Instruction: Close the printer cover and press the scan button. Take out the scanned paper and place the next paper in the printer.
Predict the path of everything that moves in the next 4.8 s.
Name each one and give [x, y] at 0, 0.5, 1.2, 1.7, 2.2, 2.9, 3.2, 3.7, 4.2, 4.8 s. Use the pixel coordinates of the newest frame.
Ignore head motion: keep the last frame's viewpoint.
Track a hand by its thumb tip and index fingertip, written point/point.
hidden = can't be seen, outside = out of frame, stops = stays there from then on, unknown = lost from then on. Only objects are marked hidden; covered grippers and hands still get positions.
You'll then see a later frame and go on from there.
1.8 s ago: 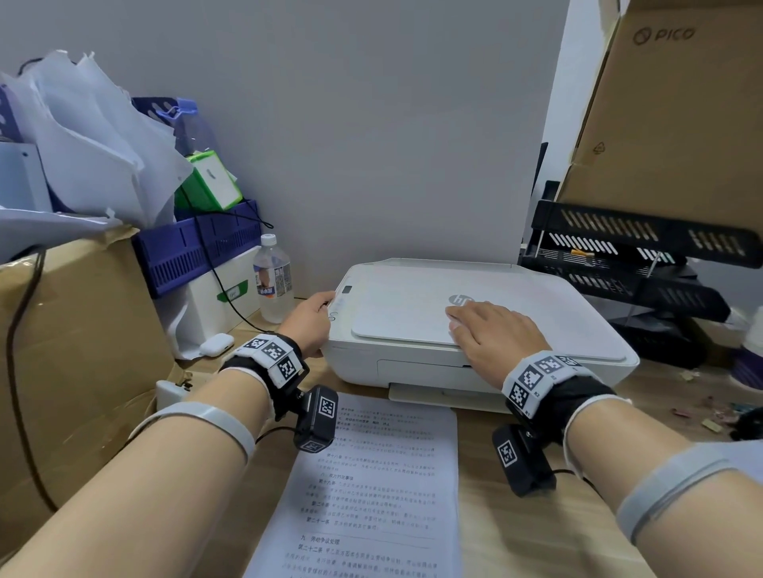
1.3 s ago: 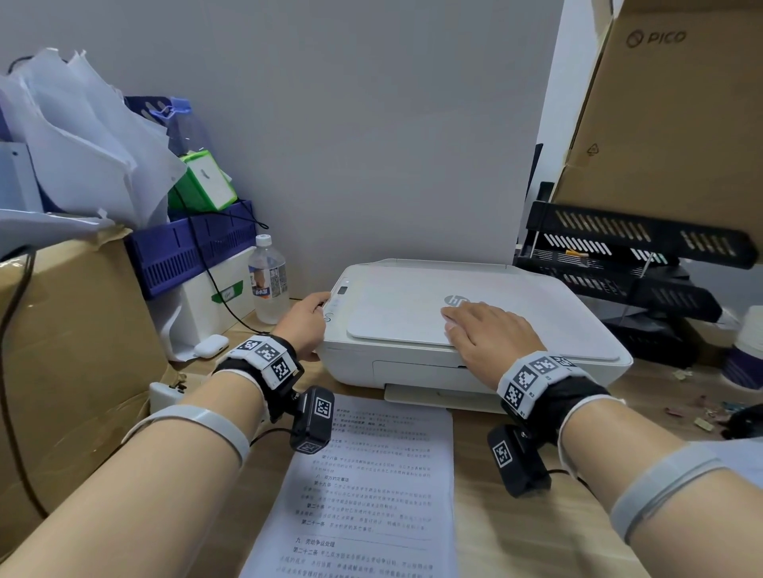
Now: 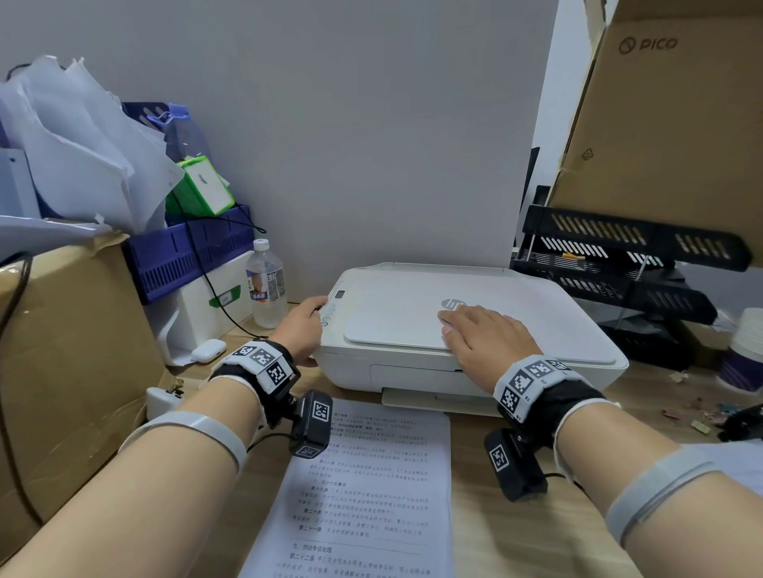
white printer scanner lid: [475, 310] [475, 310] [474, 309] [474, 295] [470, 209] stops
sheet with sparse printed text: hidden hidden hidden hidden [449, 307] [449, 302] [444, 314] [635, 277] outside [682, 544]
left hand: [315, 310]/[331, 298] [315, 310]/[332, 298] [316, 309]/[332, 296] [334, 300]/[342, 289] [376, 236]/[390, 216] [380, 229]/[391, 214] [373, 259]/[393, 253] [525, 237]/[514, 248] [742, 419]/outside [599, 449]/[608, 454]
right hand: [451, 326]/[442, 316] [451, 326]/[442, 316] [433, 342]/[438, 316] [439, 319]/[438, 313] [457, 201]/[464, 177] [466, 333]/[476, 320] [488, 371]/[476, 335] [732, 280]/[723, 298] outside [593, 458]/[597, 464]

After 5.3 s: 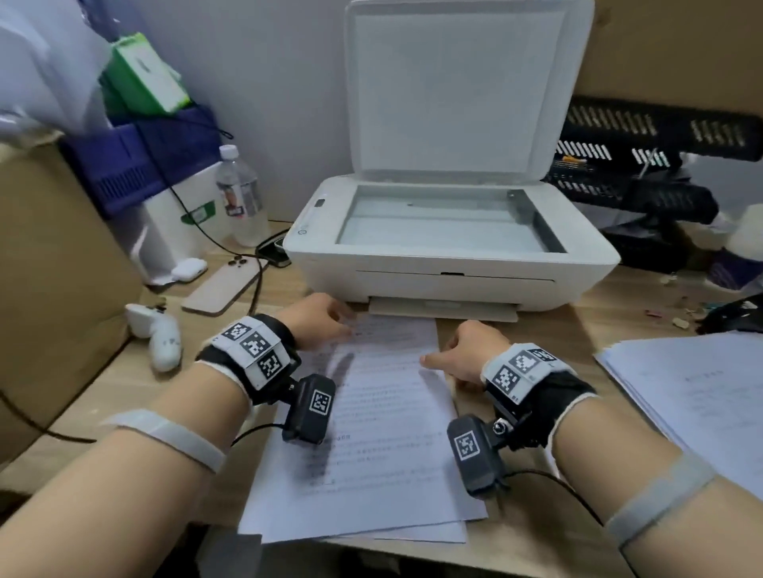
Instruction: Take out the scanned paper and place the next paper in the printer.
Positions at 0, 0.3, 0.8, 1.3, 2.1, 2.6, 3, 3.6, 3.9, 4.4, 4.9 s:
white printer scanner lid: [461, 89] [461, 89] [461, 89] [461, 89] [461, 89] [461, 89] [461, 89] [461, 89] [457, 89] [460, 126] [460, 204]
sheet with dense printed text: [372, 423] [372, 426] [368, 431] [354, 383] [458, 130] [440, 207] [445, 212] [438, 209] [438, 209] [438, 209] hidden
left hand: [355, 330]/[358, 318] [317, 337]/[311, 312] [307, 322]/[306, 306] [353, 269]/[349, 231] [366, 115]/[364, 113] [339, 220]/[374, 223] [340, 224]/[378, 229] [356, 131]/[366, 120] [372, 87]/[347, 67] [348, 131]/[356, 126] [303, 219]/[307, 195]
right hand: [419, 363]/[449, 372] [425, 366]/[434, 370] [407, 371]/[396, 359] [382, 305]/[373, 308] [578, 120]/[553, 101] [511, 225]/[503, 234] [534, 234]/[519, 235] [512, 191]/[507, 172] [472, 128]/[484, 100] [444, 107]/[448, 43] [402, 242]/[410, 208]

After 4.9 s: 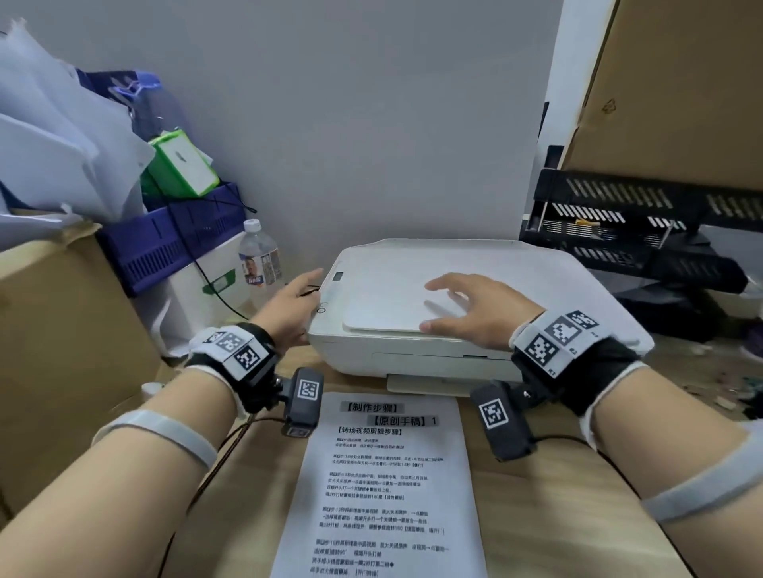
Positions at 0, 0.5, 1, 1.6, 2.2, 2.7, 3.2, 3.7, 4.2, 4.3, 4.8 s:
left hand: [321, 295]/[326, 271] [312, 295]/[337, 288] [313, 293]/[338, 289] [313, 294]/[324, 277] [315, 295]/[332, 283] stops
right hand: [421, 324]/[428, 286] [437, 302]/[432, 296] [437, 306]/[432, 298] [438, 307]/[434, 297] [438, 307]/[434, 296] [438, 308]/[434, 296] [438, 307]/[434, 296] [438, 307]/[435, 295] [426, 314]/[433, 296] [419, 321]/[430, 297] [424, 327]/[423, 307]

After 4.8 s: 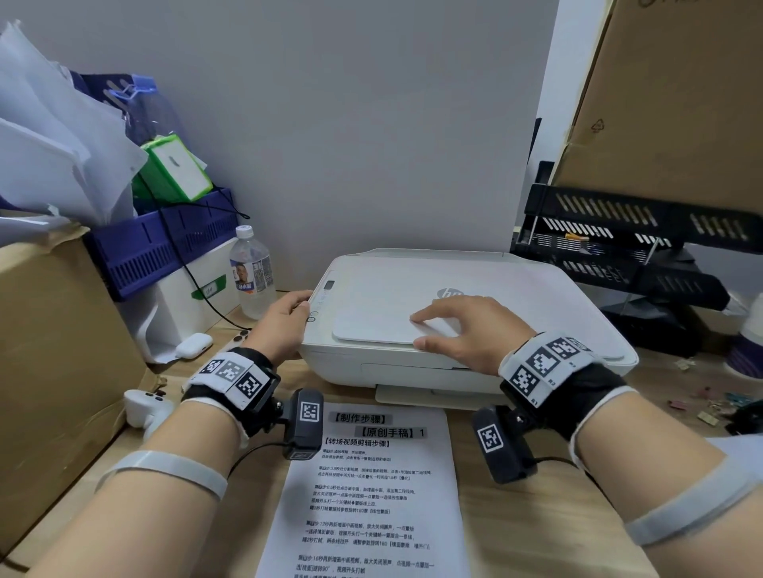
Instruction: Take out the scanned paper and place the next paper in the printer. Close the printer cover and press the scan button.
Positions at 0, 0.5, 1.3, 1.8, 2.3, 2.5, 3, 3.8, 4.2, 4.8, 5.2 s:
white printer scanner lid: [470, 298] [467, 285] [462, 183] stops
sheet with dense printed text: hidden [401, 323] [401, 323] [439, 310] [547, 261] [707, 325] outside [736, 544] stops
sheet with bold highlighted heading: [366, 501] [366, 501] [366, 501] [366, 501] [366, 501] [366, 501] [366, 501] [389, 555] [381, 542] [355, 568] [403, 336]
left hand: [306, 299]/[320, 293] [311, 276]/[331, 259] [367, 196]/[382, 177] [371, 244]/[384, 236] [447, 215]/[451, 239] [550, 257]/[550, 240] [744, 441]/outside [445, 425]/[447, 421] [345, 441]/[348, 413] [356, 420]/[367, 365] [346, 223]/[333, 220]
right hand: [414, 339]/[413, 318] [415, 300]/[416, 298] [451, 305]/[459, 291] [461, 371]/[474, 318] [654, 262]/[681, 297] outside outside [482, 462]/[484, 456] [428, 456]/[452, 425] [367, 453]/[372, 465] [480, 286]/[485, 295]

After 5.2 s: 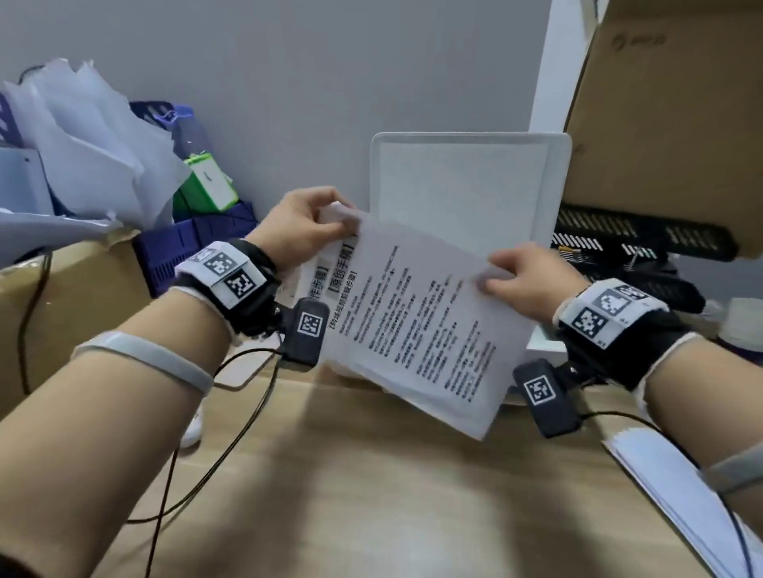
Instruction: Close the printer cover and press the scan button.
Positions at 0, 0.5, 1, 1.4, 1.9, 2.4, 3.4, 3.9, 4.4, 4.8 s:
white printer scanner lid: [466, 197] [466, 197] [466, 197] [466, 197] [466, 197] [463, 197] [456, 271] [470, 297] stops
sheet with bold highlighted heading: [411, 319] [466, 250] [449, 298] [453, 302] [454, 301] [456, 299] [456, 299] hidden hidden hidden
left hand: [364, 226]/[353, 223] [390, 224]/[387, 219] [395, 299]/[394, 301] [385, 320]/[389, 305] [384, 320]/[389, 305] [402, 211]/[374, 184] [350, 286]/[353, 272] [324, 299]/[342, 295] stops
right hand: [478, 282]/[482, 290] [561, 231]/[541, 226] [534, 321]/[524, 323] [540, 326]/[527, 329] [540, 326]/[527, 328] [506, 255]/[497, 242] [441, 283]/[439, 282] [445, 313]/[440, 305] stops

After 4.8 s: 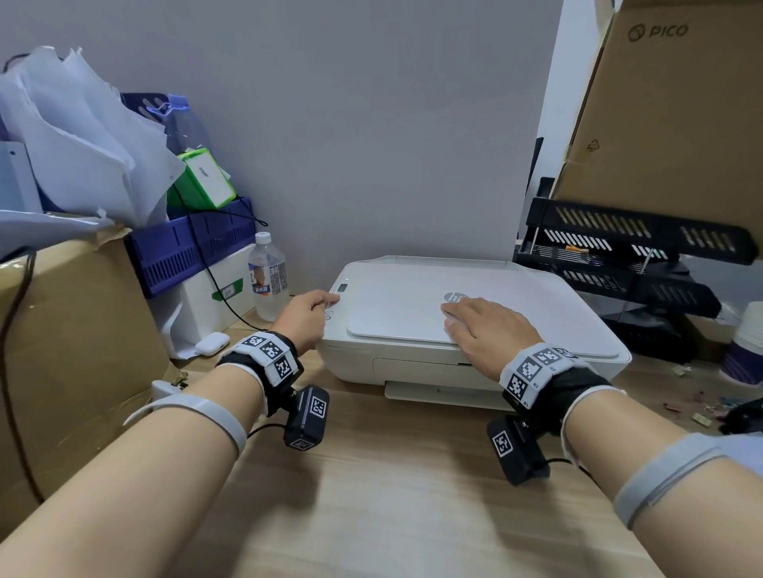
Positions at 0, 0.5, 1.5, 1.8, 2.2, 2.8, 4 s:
right hand: [453, 317]/[444, 311] [452, 317]/[444, 311] [452, 318]/[444, 310] [452, 319]/[443, 310] [453, 320]/[444, 309] [452, 320]/[443, 311] [445, 338]/[448, 324]

